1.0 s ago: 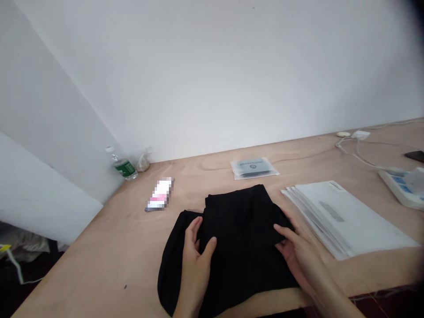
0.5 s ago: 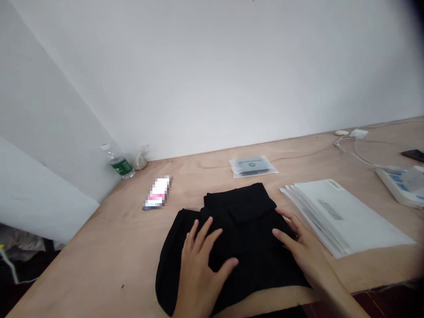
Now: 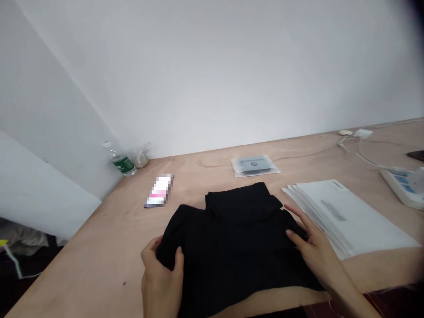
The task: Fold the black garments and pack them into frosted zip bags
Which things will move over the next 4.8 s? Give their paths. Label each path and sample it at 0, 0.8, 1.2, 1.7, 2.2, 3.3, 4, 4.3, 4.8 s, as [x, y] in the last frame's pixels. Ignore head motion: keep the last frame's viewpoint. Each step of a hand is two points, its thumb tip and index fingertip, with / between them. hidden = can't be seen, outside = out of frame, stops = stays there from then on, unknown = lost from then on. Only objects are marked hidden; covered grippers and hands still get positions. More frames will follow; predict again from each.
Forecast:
black garment: [233, 240] [240, 232] [238, 234] [237, 236] [237, 238] [237, 245] [236, 246] [234, 245] [233, 245]
left hand: [175, 247]/[159, 239] [210, 204]/[213, 202] [211, 194]/[205, 190] [230, 214]/[224, 198] [192, 228]/[195, 219] unknown
right hand: [287, 227]/[286, 205] [274, 194]/[269, 194] [268, 189]/[268, 179] [253, 204]/[253, 188] [286, 224]/[282, 211] [318, 248]/[317, 252] [304, 241]/[303, 226] [296, 230]/[290, 218] [256, 258]/[253, 228]

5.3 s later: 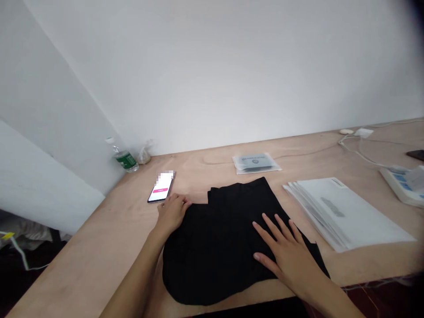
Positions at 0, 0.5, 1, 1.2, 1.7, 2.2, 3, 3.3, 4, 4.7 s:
black garment: [235, 238] [233, 239] [235, 244] [235, 241] [236, 243] [232, 246] stops
frosted ROCKBROS zip bag: [256, 163] [256, 163] [256, 163] [256, 163] [256, 163] [256, 163] [250, 190] [252, 239] [250, 246] [245, 200]
left hand: [188, 200]/[186, 203] [203, 225]/[204, 210] [229, 200]/[227, 188] [225, 199]/[220, 188] [220, 199]/[215, 188] [245, 213]/[238, 196] [212, 190]/[217, 185] [219, 190]/[224, 195] [226, 194]/[223, 204] [203, 183]/[205, 191]

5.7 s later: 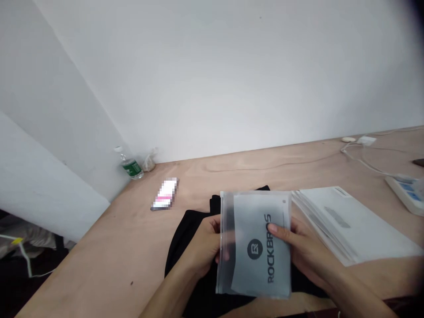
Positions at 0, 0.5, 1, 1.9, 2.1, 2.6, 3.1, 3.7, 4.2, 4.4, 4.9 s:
frosted ROCKBROS zip bag: [256, 244] [376, 200] [349, 222] [359, 222] stops
black garment: [257, 245] [233, 216] [231, 227] [249, 230] [247, 225] [244, 232] [244, 235] stops
left hand: [244, 232]/[242, 233] [221, 229]/[218, 218] [218, 243]/[227, 237] [243, 228]/[232, 213] [220, 220]/[212, 207] [219, 233]/[215, 215] [207, 248]/[206, 240] [209, 225]/[226, 219] [216, 200]/[213, 195] [215, 196]/[212, 191] [216, 197]/[214, 197]
right hand: [269, 226]/[260, 217] [384, 188]/[382, 191] [347, 202]/[342, 199] [263, 231]/[262, 212] [275, 220]/[269, 204] [283, 230]/[277, 200] [291, 232]/[279, 211] [283, 214]/[269, 207] [269, 193]/[270, 185] [270, 189]/[270, 181] [269, 189]/[268, 184]

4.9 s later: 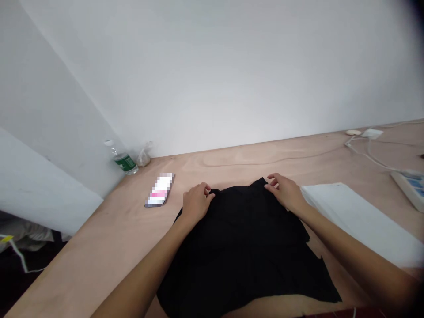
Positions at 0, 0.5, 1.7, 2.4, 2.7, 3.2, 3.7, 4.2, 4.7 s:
black garment: [241, 234] [239, 236] [233, 243] [232, 243] [232, 243] [232, 257] [235, 247] stops
left hand: [212, 195]/[210, 194] [190, 224]/[194, 221] [206, 285]/[209, 288] [202, 309]/[208, 314] [203, 310]/[207, 315] [223, 224]/[227, 206] [221, 209]/[217, 196] [221, 209]/[216, 196] [220, 211]/[217, 199]
right hand: [268, 186]/[267, 180] [291, 219]/[288, 214] [265, 235]/[257, 228] [269, 238]/[260, 225] [292, 227]/[293, 226] [232, 208]/[226, 199] [250, 198]/[259, 186] stops

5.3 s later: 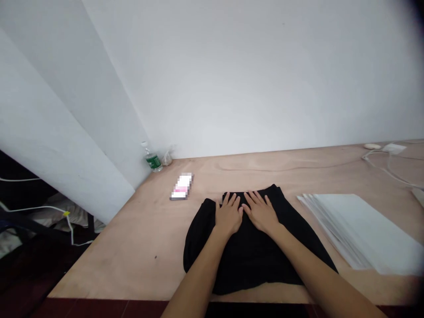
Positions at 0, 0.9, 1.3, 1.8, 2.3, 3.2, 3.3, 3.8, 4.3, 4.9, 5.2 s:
black garment: [248, 246] [248, 238] [247, 236] [250, 238] [249, 236] [254, 232] [255, 232] [253, 233] [253, 233] [248, 237] [247, 237]
left hand: [243, 207]/[241, 197] [201, 221]/[189, 212] [196, 229]/[187, 222] [228, 190]/[224, 185] [228, 193]/[226, 189] [231, 219]/[233, 220] [233, 221]/[236, 215] [230, 240]/[235, 218] [184, 273]/[192, 270] [194, 257]/[198, 261] [191, 224]/[188, 223]
right hand: [245, 204]/[246, 193] [292, 233]/[294, 212] [296, 246]/[295, 227] [275, 190]/[269, 182] [278, 190]/[277, 188] [291, 212]/[282, 207] [287, 213]/[278, 207] [284, 239]/[276, 215] [335, 280]/[325, 271] [304, 222]/[303, 222] [299, 218]/[298, 215]

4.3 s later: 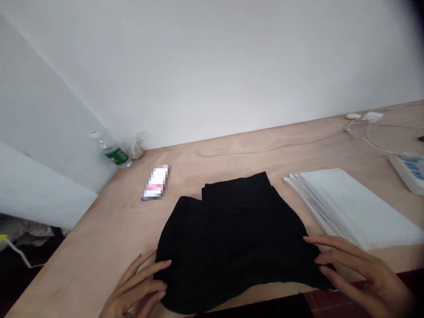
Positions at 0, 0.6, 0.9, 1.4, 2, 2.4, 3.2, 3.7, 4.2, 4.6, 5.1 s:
black garment: [235, 237] [231, 239] [229, 239] [228, 237] [225, 237] [219, 233] [228, 225] [226, 221] [238, 219] [239, 223] [244, 227]
left hand: [156, 294]/[167, 288] [165, 278]/[171, 280] [158, 236]/[157, 234] [169, 226]/[160, 220] [164, 230]/[154, 225] [163, 231]/[150, 224] [221, 235]/[216, 224] [210, 223]/[190, 208] [236, 235]/[235, 215] [226, 235]/[231, 222] [229, 240]/[244, 239]
right hand: [325, 271]/[315, 261] [292, 210]/[290, 209] [287, 206]/[285, 201] [288, 207]/[287, 196] [278, 210]/[279, 198] [205, 253]/[201, 227] [241, 217]/[237, 202] [247, 222]/[240, 214] [260, 219]/[257, 206] [258, 227]/[251, 204] [268, 235]/[257, 222]

